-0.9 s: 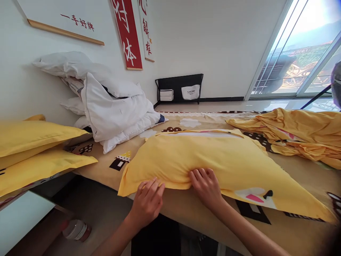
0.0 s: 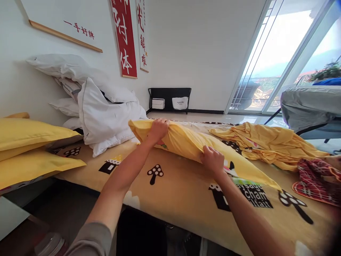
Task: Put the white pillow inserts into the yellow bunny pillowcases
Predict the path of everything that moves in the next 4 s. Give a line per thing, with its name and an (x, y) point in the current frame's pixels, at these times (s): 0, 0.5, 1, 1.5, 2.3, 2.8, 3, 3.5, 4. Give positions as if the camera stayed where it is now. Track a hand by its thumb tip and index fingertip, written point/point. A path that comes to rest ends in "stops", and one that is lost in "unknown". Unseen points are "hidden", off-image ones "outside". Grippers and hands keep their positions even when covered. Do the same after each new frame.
pillow in yellow bunny pillowcase: (194, 144) (186, 162) (186, 163) stops
left hand: (166, 126)/(167, 128) (144, 166)/(144, 170) (155, 180)/(157, 174) (168, 178)/(170, 179) (200, 190)/(199, 191) (205, 198)/(205, 198) (229, 201)/(228, 198) (215, 205)/(214, 206) (251, 209)/(249, 208)
right hand: (206, 156)/(205, 157) (188, 175)/(187, 180) (188, 184)/(186, 187) (213, 199)/(203, 191) (227, 207)/(217, 202) (250, 214)/(236, 208) (251, 211)/(238, 208) (278, 223)/(260, 208) (279, 228)/(269, 217)

